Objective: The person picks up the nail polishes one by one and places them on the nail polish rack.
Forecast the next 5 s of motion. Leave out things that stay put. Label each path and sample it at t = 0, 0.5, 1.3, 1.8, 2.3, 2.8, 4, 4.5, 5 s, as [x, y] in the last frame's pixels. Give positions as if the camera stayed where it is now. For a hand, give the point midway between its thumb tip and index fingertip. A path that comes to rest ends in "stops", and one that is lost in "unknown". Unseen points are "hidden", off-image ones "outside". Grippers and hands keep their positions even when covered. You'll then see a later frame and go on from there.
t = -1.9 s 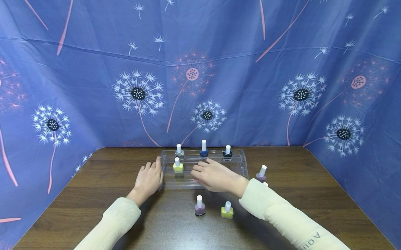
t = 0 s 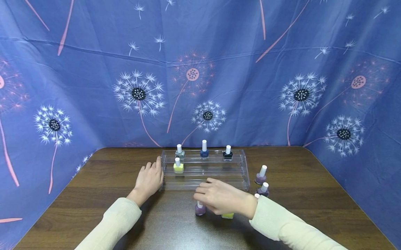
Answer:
light purple nail polish bottle: [200, 208] [200, 208] [201, 204] [201, 194] [202, 181] [202, 172] [205, 162] stops
right hand: [204, 204] [204, 203] [206, 198] [206, 187] [208, 176] [209, 167] [208, 158] stops

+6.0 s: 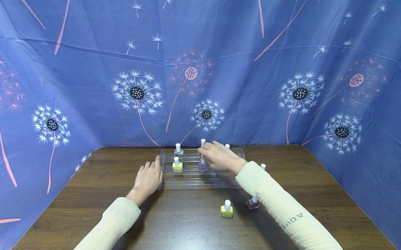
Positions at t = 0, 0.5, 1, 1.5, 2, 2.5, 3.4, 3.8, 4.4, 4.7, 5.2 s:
right hand: [206, 158] [206, 156] [209, 162] [214, 171] [220, 183] [223, 194] [227, 208] [229, 210] [231, 211] [230, 210] [230, 202]

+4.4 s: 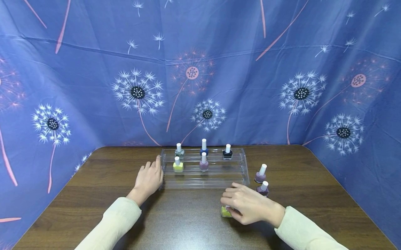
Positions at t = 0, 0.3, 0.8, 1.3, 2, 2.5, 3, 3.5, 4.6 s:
yellow nail polish bottle: [227, 210] [226, 209] [226, 202] [226, 193] [228, 178] [229, 168] [230, 163] [229, 163] [228, 166]
right hand: [232, 211] [231, 210] [231, 202] [231, 192] [234, 176] [236, 167] [236, 161] [235, 161] [233, 165]

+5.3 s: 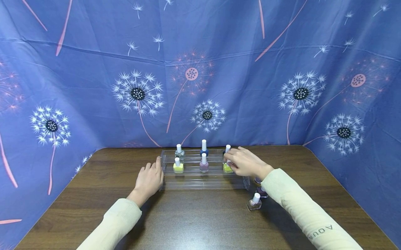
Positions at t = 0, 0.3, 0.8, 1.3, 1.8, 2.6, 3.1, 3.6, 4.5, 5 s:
brown glitter nail polish bottle: [254, 203] [254, 203] [254, 203] [254, 203] [254, 203] [254, 203] [254, 203] [253, 203] [252, 202] [245, 198]
right hand: [233, 164] [234, 163] [236, 162] [242, 171] [246, 181] [253, 192] [257, 197] [258, 200] [258, 200] [249, 196]

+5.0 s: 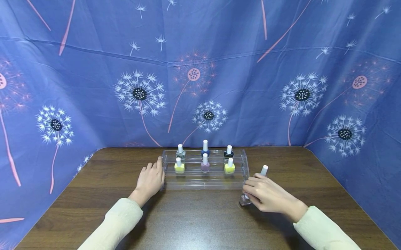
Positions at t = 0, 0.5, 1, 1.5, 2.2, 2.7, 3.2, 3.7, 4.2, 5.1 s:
brown glitter nail polish bottle: [246, 199] [238, 195] [229, 193] [219, 191] [203, 188] [193, 184] [186, 179] [180, 177] stops
right hand: [251, 197] [243, 194] [232, 191] [222, 189] [204, 185] [194, 182] [184, 177] [180, 175] [178, 177] [176, 176]

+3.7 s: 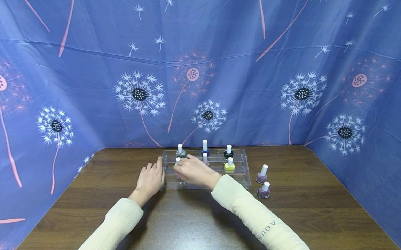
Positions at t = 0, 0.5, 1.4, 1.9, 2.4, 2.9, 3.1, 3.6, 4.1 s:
right hand: [180, 175] [178, 176] [176, 175] [177, 174] [182, 172] [194, 179] [200, 181] [216, 187] [229, 190]

